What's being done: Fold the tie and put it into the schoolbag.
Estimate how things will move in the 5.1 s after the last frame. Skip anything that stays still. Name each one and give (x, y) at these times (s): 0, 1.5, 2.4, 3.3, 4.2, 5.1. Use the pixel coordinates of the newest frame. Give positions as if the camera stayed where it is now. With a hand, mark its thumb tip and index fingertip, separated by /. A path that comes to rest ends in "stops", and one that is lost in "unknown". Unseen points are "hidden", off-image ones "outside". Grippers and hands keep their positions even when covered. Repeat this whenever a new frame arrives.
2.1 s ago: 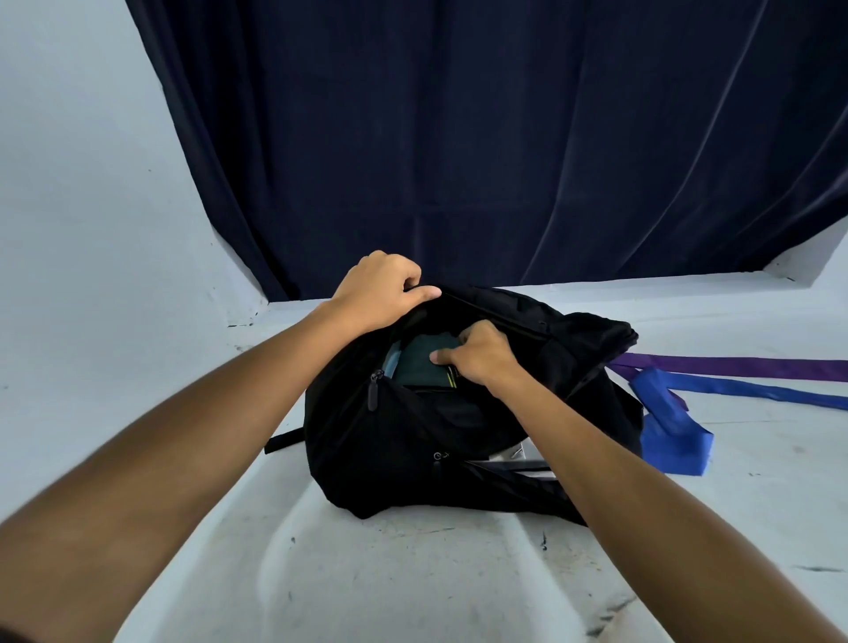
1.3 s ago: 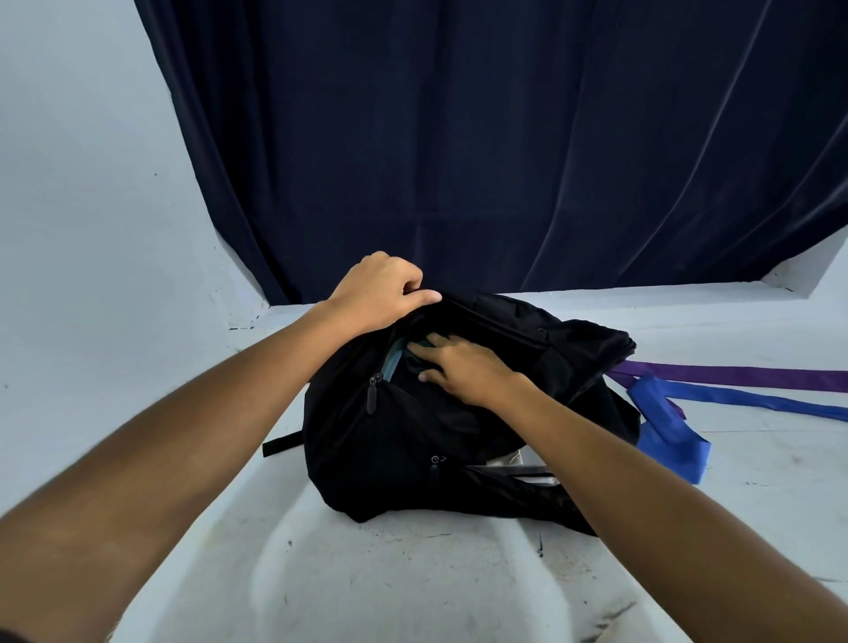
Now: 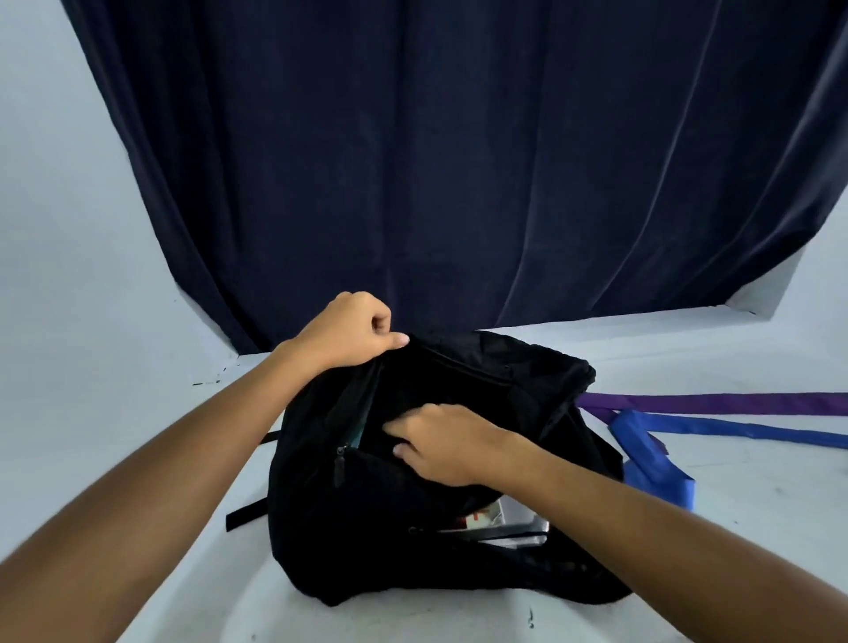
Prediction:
black schoolbag: (437, 477) outside stops
blue necktie: (689, 431) (824, 429) outside outside outside outside
left hand: (406, 336)/(370, 342) outside outside outside outside outside
right hand: (398, 443)/(389, 427) outside outside outside outside outside

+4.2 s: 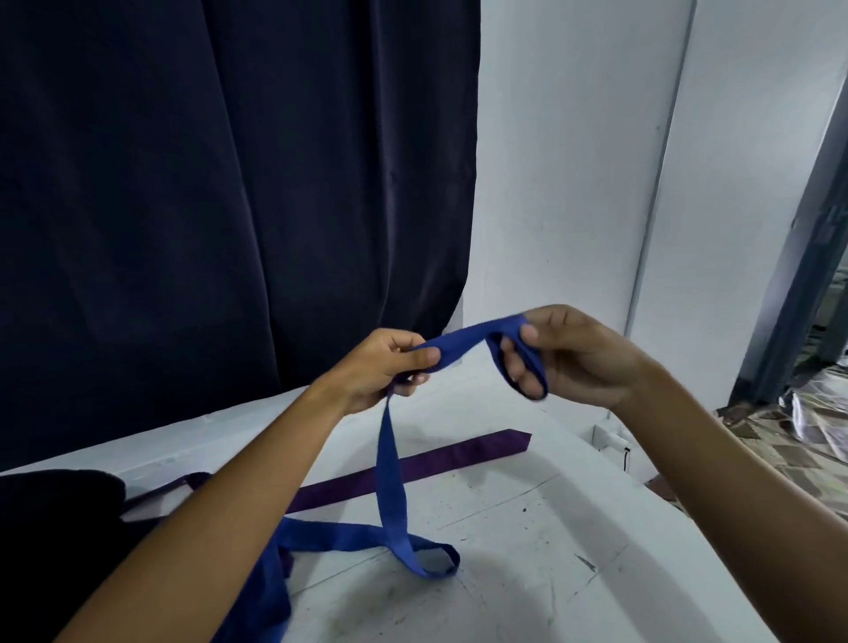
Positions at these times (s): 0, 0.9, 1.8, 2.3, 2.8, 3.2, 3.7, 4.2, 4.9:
blue necktie: (391, 437) (450, 427) (447, 415) (463, 397) (450, 410) (413, 437) (438, 413) (460, 387) (471, 351)
left hand: (449, 354)/(432, 368) (463, 371)/(476, 389) (448, 406)/(467, 412) (466, 400)/(468, 404) (450, 392)/(454, 419) (442, 377)/(443, 412) (410, 447)/(413, 472) (457, 374)/(440, 340) (421, 465)/(402, 463)
right hand: (520, 337)/(500, 354) (491, 326)/(476, 342) (511, 329)/(490, 331) (495, 318)/(479, 304) (478, 330)/(481, 362) (485, 452)/(487, 454) (539, 291)/(525, 304) (508, 256)/(499, 270) (587, 174)/(580, 189)

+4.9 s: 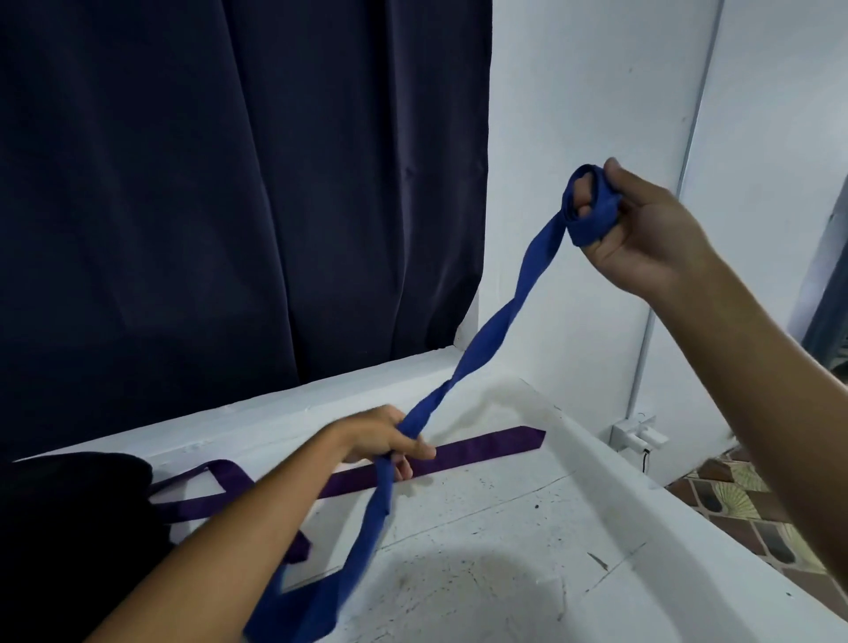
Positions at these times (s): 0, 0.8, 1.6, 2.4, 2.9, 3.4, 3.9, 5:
blue necktie: (484, 345) (508, 254) (488, 323) (440, 305) (455, 315) (472, 349) (452, 409) (463, 382)
left hand: (434, 457)/(415, 455) (449, 210)/(430, 188) (513, 241)/(499, 236) (439, 265)/(443, 284) (447, 314)/(446, 321) (456, 318)/(482, 346) (439, 377)/(444, 373) (451, 369)/(446, 342)
right hand: (603, 166)/(595, 182) (599, 161)/(584, 178) (573, 130)/(515, 167) (532, 206)/(512, 260) (549, 211)/(512, 244) (508, 223)/(490, 284) (508, 441)/(502, 427) (533, 421)/(518, 419)

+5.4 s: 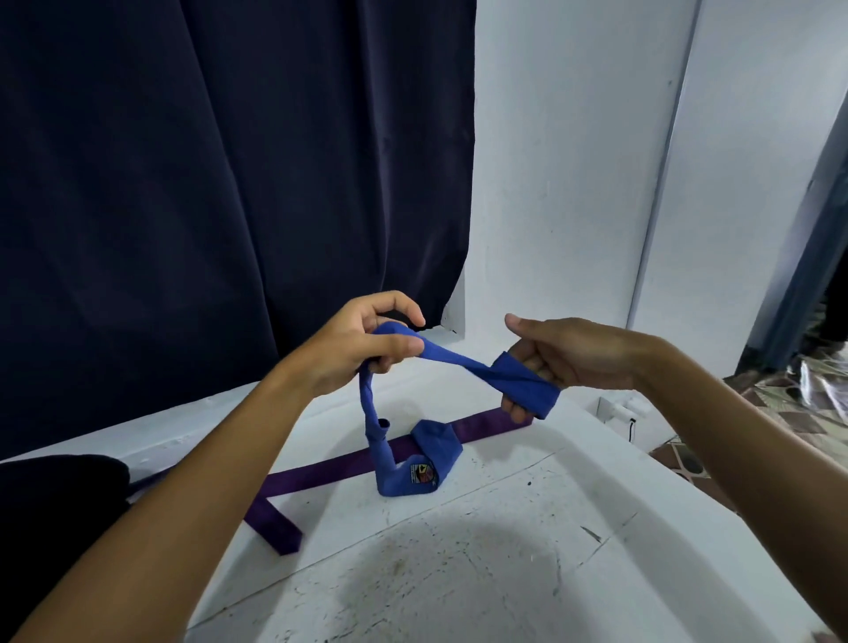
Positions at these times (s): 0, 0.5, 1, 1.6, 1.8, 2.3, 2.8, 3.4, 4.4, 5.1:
blue necktie: (453, 369) (449, 381) (466, 318) (471, 273) (456, 267) (499, 292) (497, 300) (467, 329) (457, 507) (435, 535)
left hand: (423, 348)/(421, 326) (414, 305)/(419, 344) (469, 330)/(454, 315) (393, 279)/(457, 324) (406, 288)/(424, 350) (534, 251)/(493, 229) (491, 287)/(505, 310) (454, 343)/(458, 359) (466, 441)/(446, 480) (365, 506)/(385, 530)
right hand: (503, 323)/(495, 396) (505, 379)/(485, 418) (501, 234)/(481, 251) (567, 140)/(567, 147) (571, 109)/(566, 118) (525, 117)/(499, 129) (536, 156)/(512, 165) (523, 216)/(488, 230) (497, 538)/(484, 545) (522, 482)/(500, 490)

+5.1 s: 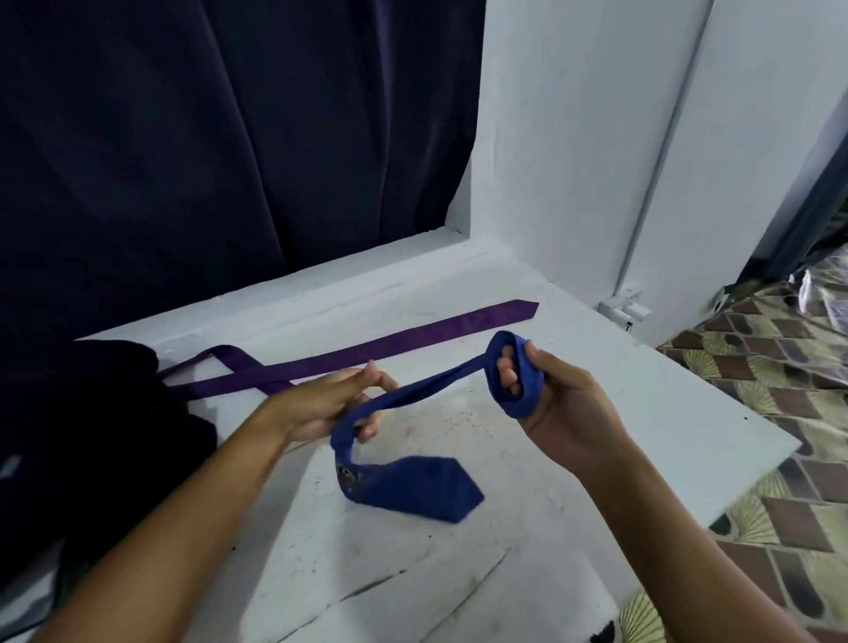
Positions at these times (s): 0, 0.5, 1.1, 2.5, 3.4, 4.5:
blue necktie: (444, 391) (434, 369) (494, 273) (494, 180) (466, 234) (436, 324)
left hand: (380, 366)/(398, 395) (473, 410)/(450, 344) (348, 318)/(377, 387) (336, 349)/(334, 333) (455, 260)/(452, 280) (391, 248)/(408, 262)
right hand: (526, 343)/(505, 349) (487, 295)/(461, 305) (708, 144)/(685, 139) outside (522, 71)/(487, 81) (467, 247)/(439, 280)

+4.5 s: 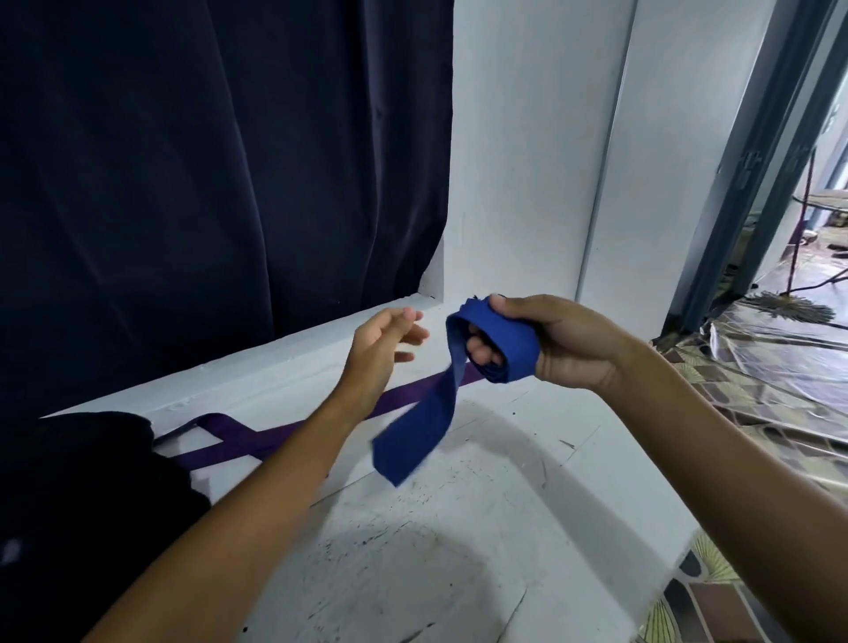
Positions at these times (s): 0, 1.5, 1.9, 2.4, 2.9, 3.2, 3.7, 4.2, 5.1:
blue necktie: (470, 365) (457, 404) (482, 422) (475, 414) (476, 419) (461, 407) (456, 429) (443, 445) (394, 425)
left hand: (411, 308)/(423, 320) (404, 346)/(436, 361) (451, 378)/(473, 384) (446, 409)/(448, 418) (433, 406)/(448, 413) (429, 357)/(426, 331) (480, 410)/(441, 354) (455, 408)/(409, 379) (381, 393)/(355, 372)
right hand: (492, 303)/(472, 329) (468, 425)/(454, 431) (476, 375)/(451, 391) (481, 386)/(455, 386) (488, 375)/(452, 382) (466, 380)/(427, 397) (459, 346)/(407, 396) (464, 357)/(437, 410) (440, 403)/(413, 416)

